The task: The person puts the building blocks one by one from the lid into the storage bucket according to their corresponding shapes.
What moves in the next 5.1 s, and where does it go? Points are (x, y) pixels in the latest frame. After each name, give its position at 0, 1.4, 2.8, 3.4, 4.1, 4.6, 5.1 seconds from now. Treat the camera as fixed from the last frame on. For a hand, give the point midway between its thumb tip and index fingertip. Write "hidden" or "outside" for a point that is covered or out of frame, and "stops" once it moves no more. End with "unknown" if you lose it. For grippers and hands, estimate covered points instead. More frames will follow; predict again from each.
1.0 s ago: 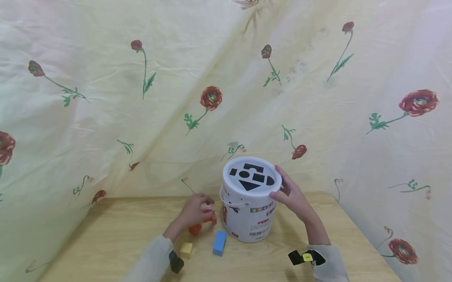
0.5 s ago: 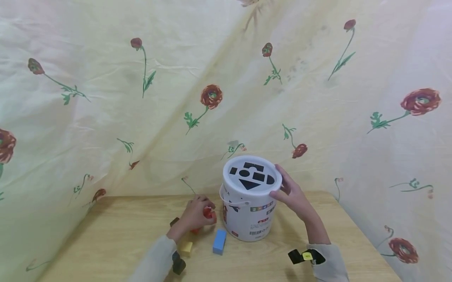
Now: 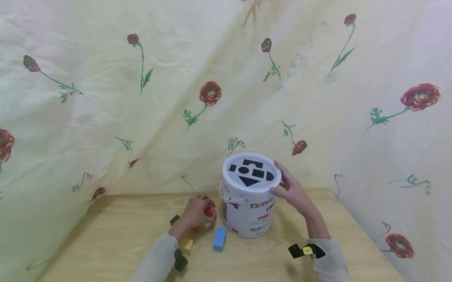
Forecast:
small red rectangular block: (214, 214) (212, 214) (212, 198) (206, 165) (226, 159) (227, 161) (228, 164)
left hand: (222, 213) (221, 215) (219, 200) (213, 166) (233, 159) (234, 161) (236, 163)

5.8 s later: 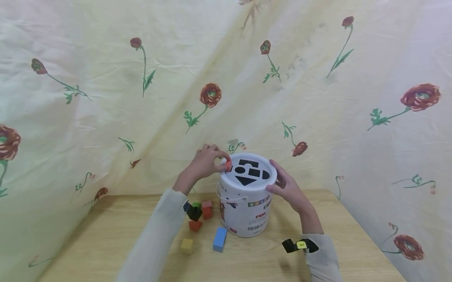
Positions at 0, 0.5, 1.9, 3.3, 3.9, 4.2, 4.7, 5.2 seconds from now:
yellow cube block: (186, 246) (186, 246) (186, 246) (187, 245) (188, 237) (188, 235) (187, 229) (192, 212)
left hand: (236, 165) (234, 164) (223, 176) (195, 243) (196, 237) (196, 236) (194, 229) (198, 213)

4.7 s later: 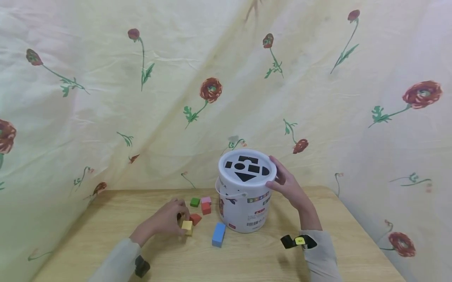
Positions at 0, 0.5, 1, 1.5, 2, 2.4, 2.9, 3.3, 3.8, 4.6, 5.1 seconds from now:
yellow cube block: (186, 227) (191, 210) (201, 188) (218, 164) (239, 158) (248, 160) (253, 162) (254, 164) (256, 166) (257, 171) hidden
left hand: (193, 227) (198, 211) (207, 189) (224, 166) (244, 159) (254, 160) (260, 161) (262, 164) (263, 165) (265, 171) (260, 168)

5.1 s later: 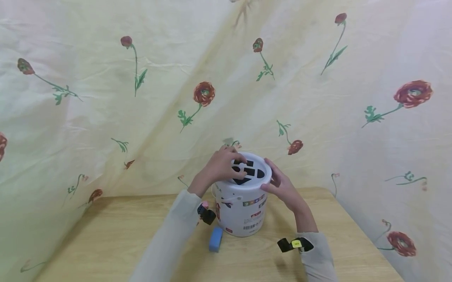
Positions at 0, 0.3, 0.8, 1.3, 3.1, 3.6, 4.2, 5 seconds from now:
red cube block: (203, 213) (203, 213) (203, 213) (203, 213) (202, 213) (202, 213) (200, 204) (200, 177)
left hand: (253, 169) (243, 165) (218, 165) (212, 194) (209, 214) (210, 213) (207, 204) (205, 177)

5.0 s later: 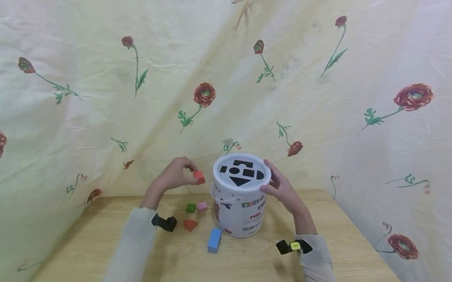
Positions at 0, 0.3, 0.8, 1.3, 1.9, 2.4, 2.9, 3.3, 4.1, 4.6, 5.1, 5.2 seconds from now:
red cube block: (199, 177) (203, 168) (224, 163) (240, 166) (246, 168) (248, 169) (249, 169) (249, 170) hidden hidden hidden hidden
left hand: (205, 177) (209, 168) (231, 163) (248, 165) (254, 166) (256, 167) (257, 169) (258, 169) (252, 166) (239, 170) (217, 174) (214, 182)

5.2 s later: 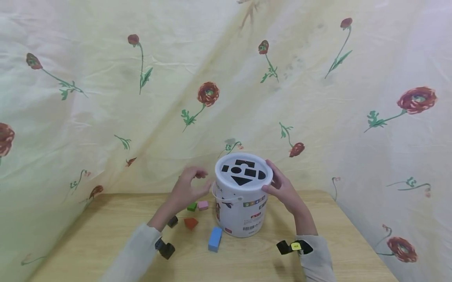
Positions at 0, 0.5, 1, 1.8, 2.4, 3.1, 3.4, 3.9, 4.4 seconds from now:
blue arch block: (215, 239) (215, 239) (215, 239) (215, 238) (206, 221) (213, 184) (226, 162) (243, 150) (244, 153)
left hand: (216, 181) (220, 219) (222, 237) (224, 238) (215, 222) (223, 184) (236, 162) (252, 150) (255, 152)

